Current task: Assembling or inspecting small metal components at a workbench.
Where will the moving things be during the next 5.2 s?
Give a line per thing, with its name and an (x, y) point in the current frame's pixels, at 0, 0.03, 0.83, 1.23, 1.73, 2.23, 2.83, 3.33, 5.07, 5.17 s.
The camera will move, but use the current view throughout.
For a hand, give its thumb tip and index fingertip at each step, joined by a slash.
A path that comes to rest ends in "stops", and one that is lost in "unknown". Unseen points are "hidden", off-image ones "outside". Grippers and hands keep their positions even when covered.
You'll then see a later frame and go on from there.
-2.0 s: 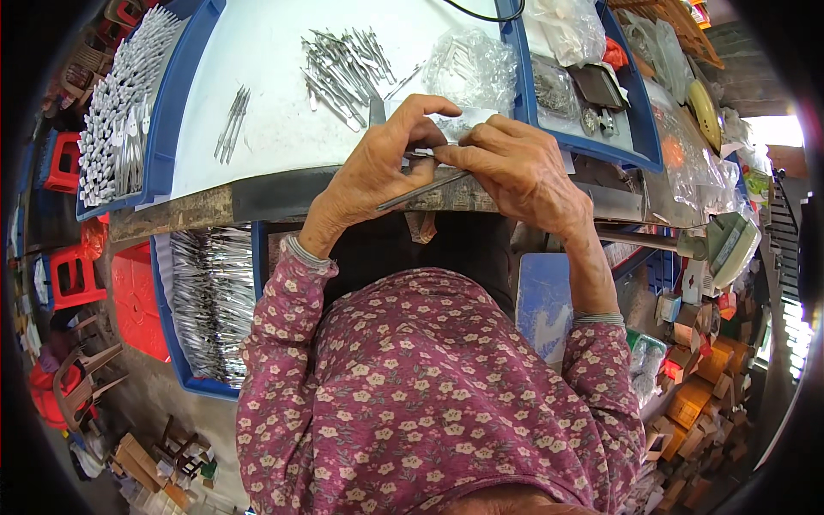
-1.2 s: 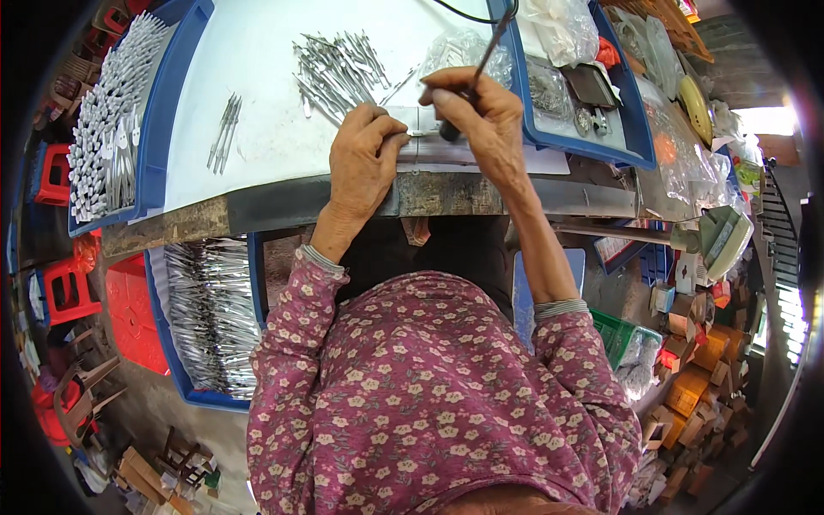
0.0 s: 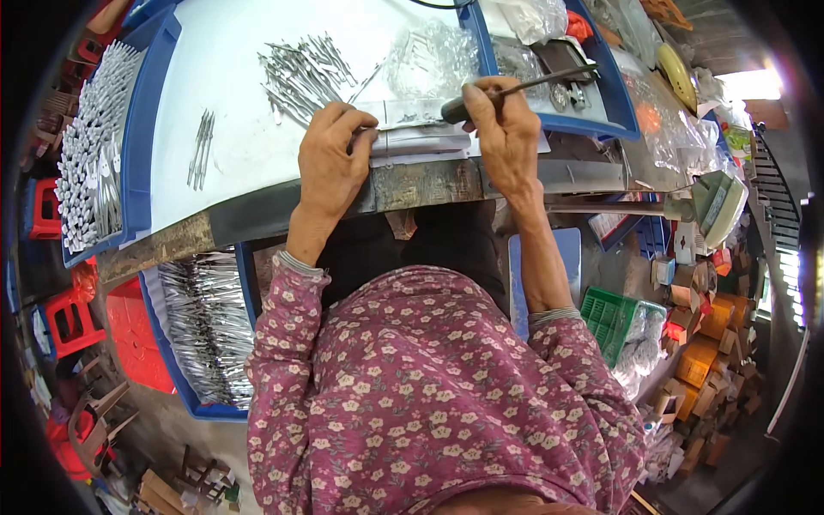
metal rod tool with dark handle: (512, 90) (512, 92) (412, 35) (400, 53) (401, 53) (394, 54) (401, 38) (460, 26) (418, 120) (426, 117)
slim silver metal component: (397, 127) (397, 127) (255, 117) (229, 131) (221, 134) (209, 163) stops
slim silver metal component: (366, 82) (366, 82) (366, 82) (366, 82) (366, 82) (366, 82) (374, 73) (366, 49) (387, 129) (391, 129)
left hand: (371, 133)/(371, 127) (372, 134)/(372, 127) (246, 142)/(242, 138) (224, 157)/(219, 151) (223, 156)/(220, 145) (265, 125)/(265, 112) (364, 84)/(355, 81) (363, 64)/(350, 65) (390, 137)/(382, 126) (393, 135)/(386, 123)
right hand: (461, 94)/(472, 92) (472, 91)/(479, 91) (429, 58)/(425, 54) (420, 70)/(426, 62) (426, 65)/(428, 61) (421, 67)/(426, 56) (418, 59)/(427, 54) (433, 38)/(434, 37) (429, 129)/(418, 107) (431, 130)/(422, 109)

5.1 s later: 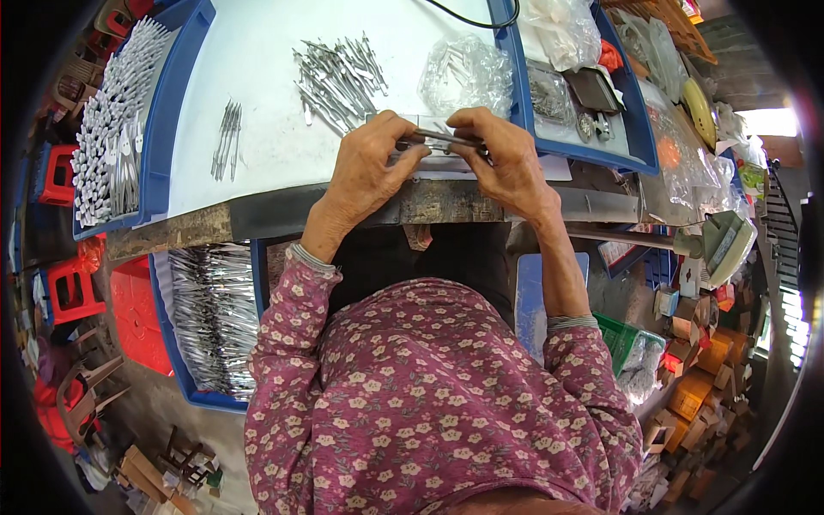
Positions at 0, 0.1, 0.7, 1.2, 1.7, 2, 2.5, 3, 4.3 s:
metal rod tool with dark handle: (451, 138) (459, 136) (459, 187) (456, 186) (450, 135) (493, 101) (482, 98) (499, 106) (520, 126)
left hand: (421, 151)/(415, 139) (425, 150)/(419, 137) (431, 159)/(441, 119) (428, 158)/(441, 117) (401, 142)/(416, 117) (406, 144)/(402, 140) stops
right hand: (460, 147)/(453, 124) (462, 149)/(456, 127) (472, 163)/(449, 148) (471, 165)/(443, 151) (473, 145)/(449, 129) (455, 122)/(444, 102) (441, 124)/(454, 108) (446, 123)/(458, 119) (452, 138)/(466, 125)

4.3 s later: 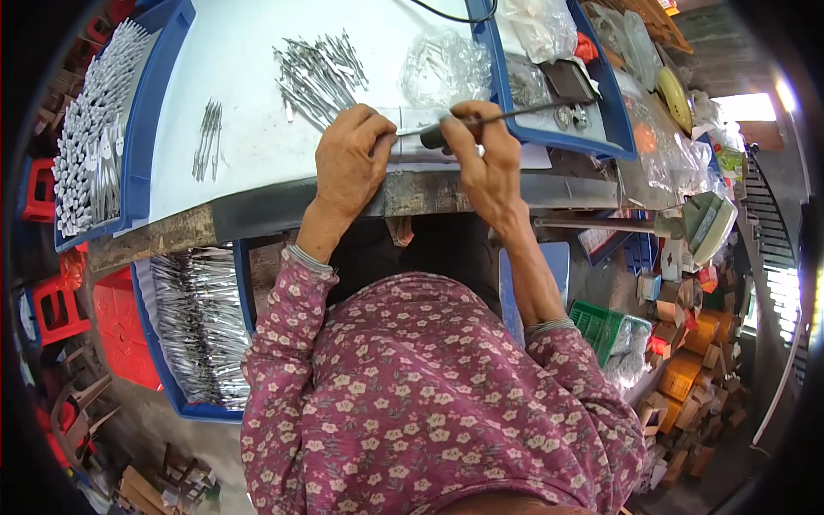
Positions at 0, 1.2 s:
metal rod tool with dark handle: (502, 116) (454, 230)
slim silver metal component: (408, 133) (284, 140)
left hand: (388, 134)/(385, 130) (275, 163)/(269, 160)
right hand: (436, 129)/(449, 117) (415, 246)/(419, 228)

